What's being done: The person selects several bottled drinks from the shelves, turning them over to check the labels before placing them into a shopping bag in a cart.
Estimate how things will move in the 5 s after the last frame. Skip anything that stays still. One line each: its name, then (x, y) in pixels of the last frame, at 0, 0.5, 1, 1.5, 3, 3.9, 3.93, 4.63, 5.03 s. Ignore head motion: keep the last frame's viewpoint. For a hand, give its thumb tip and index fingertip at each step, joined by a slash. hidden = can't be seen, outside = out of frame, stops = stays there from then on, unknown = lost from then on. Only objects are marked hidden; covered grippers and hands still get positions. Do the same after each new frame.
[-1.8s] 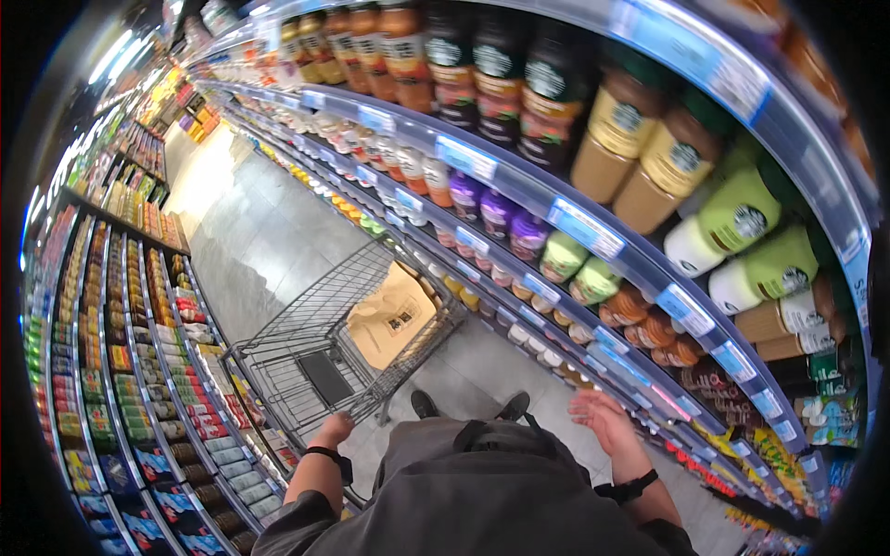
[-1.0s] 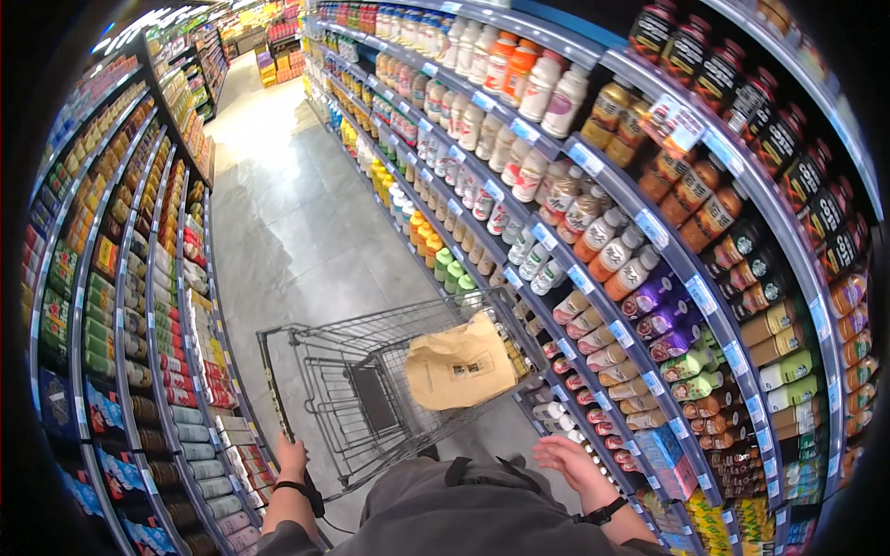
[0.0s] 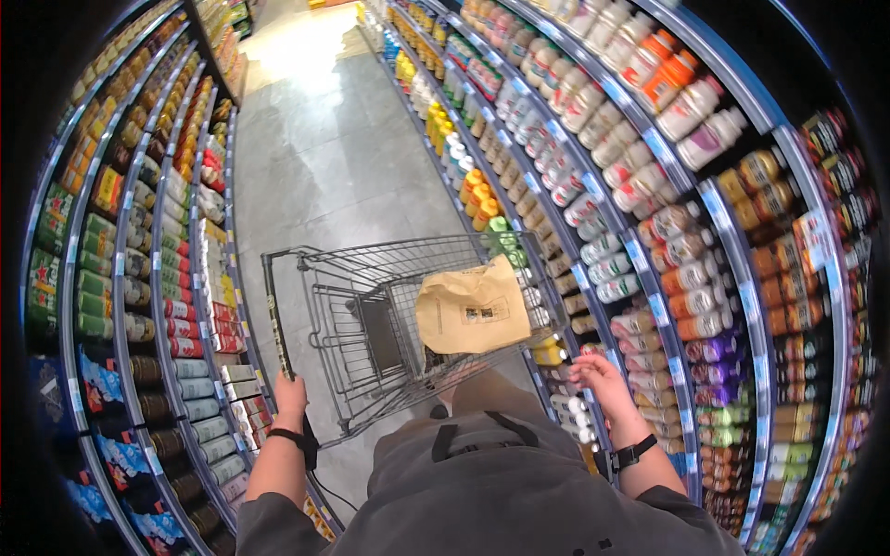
wire shopping cart: (396, 327) (380, 277) (383, 253) (370, 248) (609, 144) stops
gold tea bottle with white cap: (747, 177) (747, 177) (747, 177) (747, 177) (736, 175) (539, 183) (530, 184) (391, 260) (387, 300)
left hand: (296, 377)/(291, 372) (280, 327)/(276, 324) (276, 297)/(268, 293) (264, 295)/(253, 288) (731, 198)/(731, 161) (510, 159)/(503, 154) (498, 159)/(491, 156) (395, 256)/(389, 248) (386, 301)/(380, 300)
right hand: (585, 372)/(576, 363) (544, 273)/(534, 269) (571, 286)/(563, 280) (618, 285)/(613, 275) (716, 241)/(742, 209) (563, 207)/(540, 185) (556, 205)/(535, 187) (589, 279)/(578, 280) (595, 357)/(583, 355)

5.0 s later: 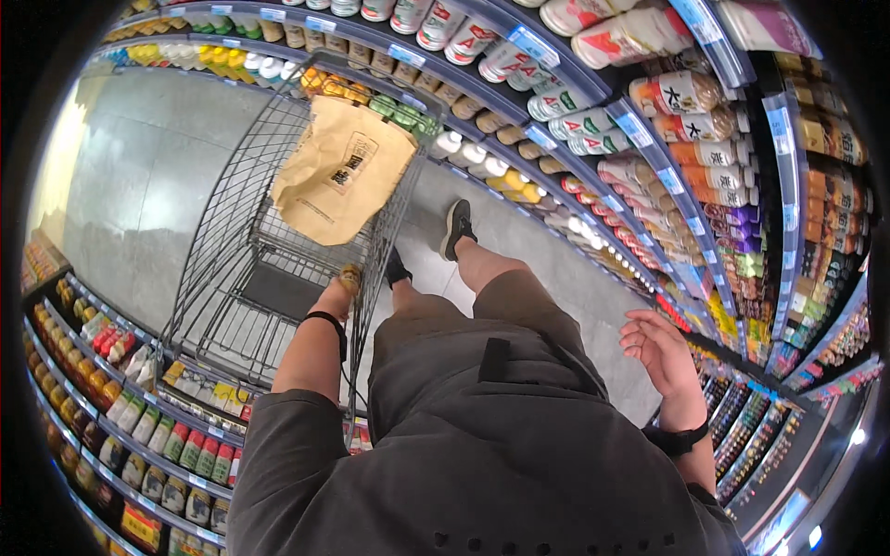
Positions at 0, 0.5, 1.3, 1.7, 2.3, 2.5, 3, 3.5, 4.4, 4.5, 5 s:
gold tea bottle with white cap: (830, 139) (830, 139) (830, 139) (827, 138) (820, 136) (817, 160) (712, 165) (353, 270) (338, 269) (335, 267) hidden
left hand: (351, 287)/(342, 286) (338, 295)/(339, 303) (772, 140)/(787, 135) (805, 150)/(831, 114) (794, 148)/(824, 114) (793, 165)/(828, 134) (734, 230)/(724, 115) (324, 274)/(307, 272) (346, 276)/(332, 285) (337, 277)/(323, 286) (368, 177)/(366, 176)
right hand: (644, 326)/(628, 316) (640, 306)/(621, 295) (797, 206)/(822, 175) (777, 191)/(819, 165) (781, 194)/(818, 167) (795, 190)/(826, 164) (683, 238)/(689, 146) (568, 217)/(543, 172) (640, 279)/(630, 269) (636, 281)/(626, 272) (762, 258)/(777, 240)

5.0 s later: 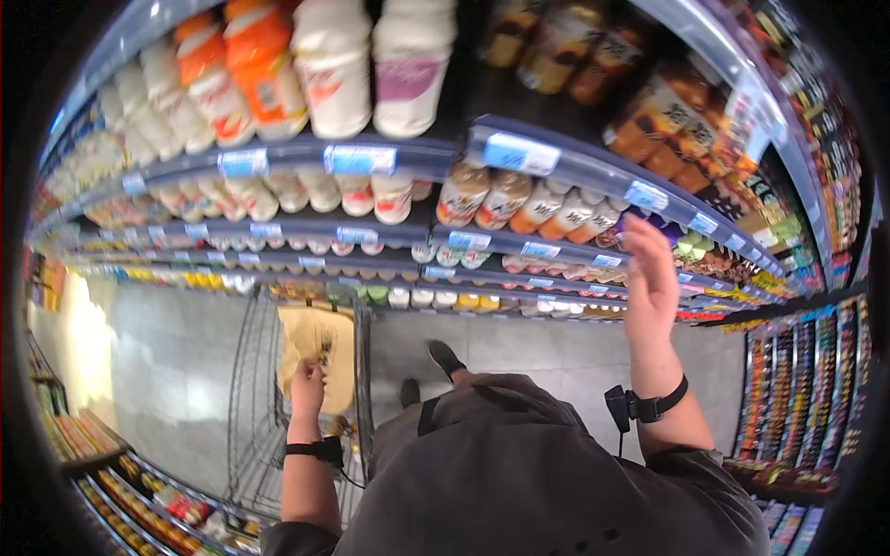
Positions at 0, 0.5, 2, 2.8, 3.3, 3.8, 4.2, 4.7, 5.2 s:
brown tea bottle with white cap: (651, 118) hidden (468, 270) (304, 418) (356, 426) (362, 420) hidden hidden hidden
left hand: (320, 366)/(321, 365) (584, 188)/(604, 154) (467, 302)/(398, 251) (296, 417)/(289, 424) (361, 429)/(353, 426) (378, 431)/(377, 430) (335, 406)/(332, 401) (558, 232)/(584, 221) (657, 153)/(649, 98)
right hand: (628, 267)/(626, 238) (639, 229)/(663, 169) (508, 304)/(471, 234) (454, 326)/(436, 323) (509, 349)/(493, 341) (543, 361)/(529, 351) (562, 326)/(549, 308) (661, 259)/(677, 196) (676, 251)/(685, 171)

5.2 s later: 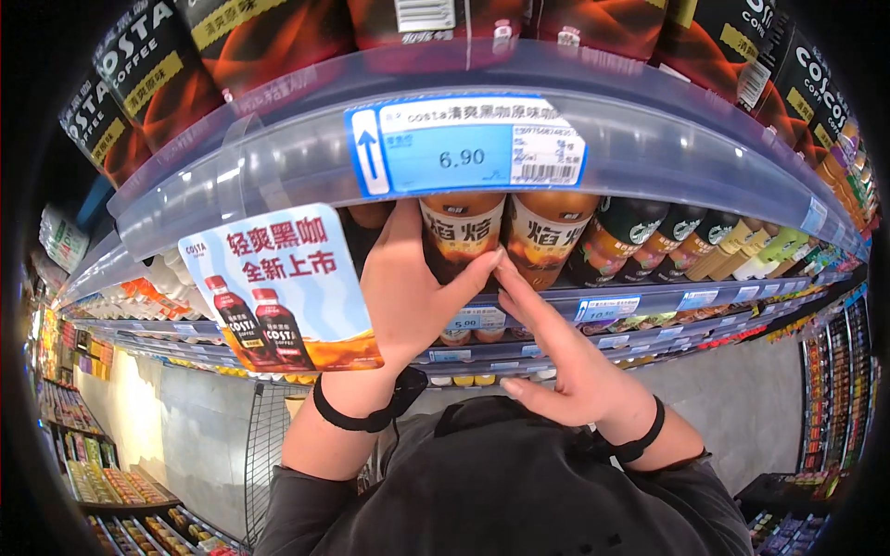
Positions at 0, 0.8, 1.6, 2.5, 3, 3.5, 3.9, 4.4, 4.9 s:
brown tea bottle with white cap: (462, 234) (462, 424) (328, 470) (357, 485) (349, 487) hidden hidden hidden hidden
brown tea bottle with white cap: (548, 236) (548, 236) (548, 236) (548, 236) (548, 236) (548, 236) (548, 236) (566, 235) (512, 316)
left hand: (474, 252)/(432, 185) (473, 398)/(466, 361) (287, 480)/(279, 475) (352, 485)/(358, 493) (339, 494)/(338, 498) (357, 418)/(359, 404) (498, 322)/(483, 247) (554, 262)/(519, 185) (535, 340)/(514, 287)
right hand: (510, 385)/(507, 270) (482, 400)/(479, 335) (370, 443)/(359, 432) (445, 477)/(445, 473) (449, 450)/(446, 446) (548, 365)/(536, 335) (561, 372)/(578, 281) (566, 367)/(576, 277) (544, 378)/(549, 301)

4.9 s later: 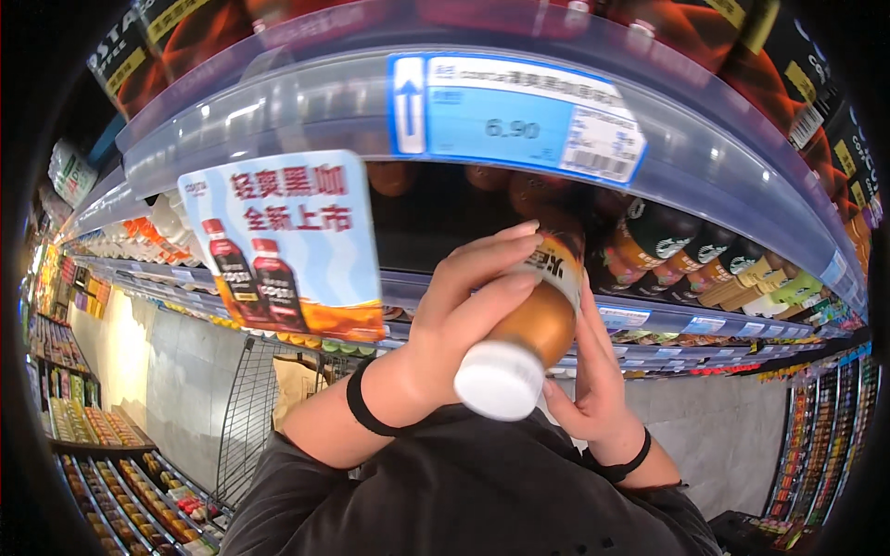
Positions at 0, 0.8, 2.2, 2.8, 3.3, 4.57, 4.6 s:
brown tea bottle with white cap: (531, 309) (267, 433) (329, 451) hidden hidden hidden hidden
black Starbucks coffee bottle: (645, 243) (645, 243) (645, 243) (645, 243) (645, 243) (449, 450) (411, 454)
left hand: (544, 337)/(536, 278) (240, 404)/(241, 396) (331, 451)/(330, 455) (312, 442)/(314, 442) (384, 364)/(397, 352) (445, 489)/(461, 402) (419, 492)/(427, 407)
right hand: (543, 376)/(563, 299) (318, 446)/(307, 403) (450, 459)/(446, 447) (442, 405)/(433, 389) (596, 361)/(596, 338) (477, 466)/(466, 404) (460, 470)/(445, 409)

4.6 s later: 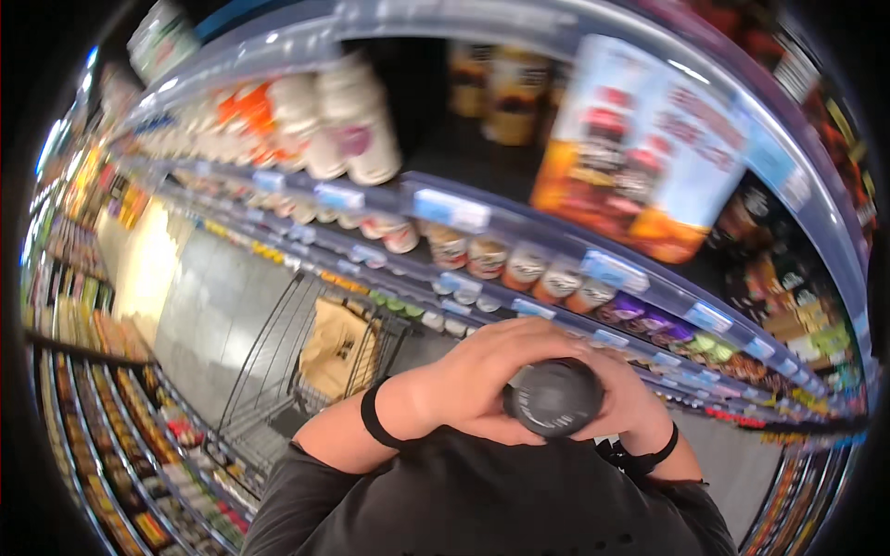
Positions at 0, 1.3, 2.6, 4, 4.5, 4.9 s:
black Starbucks coffee bottle: (551, 398) (343, 399) hidden hidden hidden hidden
black Starbucks coffee bottle: (750, 263) (750, 263) (750, 263) (581, 345) (377, 393) (309, 406)
left hand: (541, 442)/(578, 351) (347, 403)/(334, 406) (546, 319)/(565, 308) (589, 368)/(578, 304) (312, 400)/(305, 393) (306, 408)/(294, 406)
right hand: (557, 430)/(555, 367) (473, 388)/(467, 385) (715, 347)/(747, 315) (575, 405)/(576, 332) (408, 384)/(396, 364) (406, 368)/(400, 362)

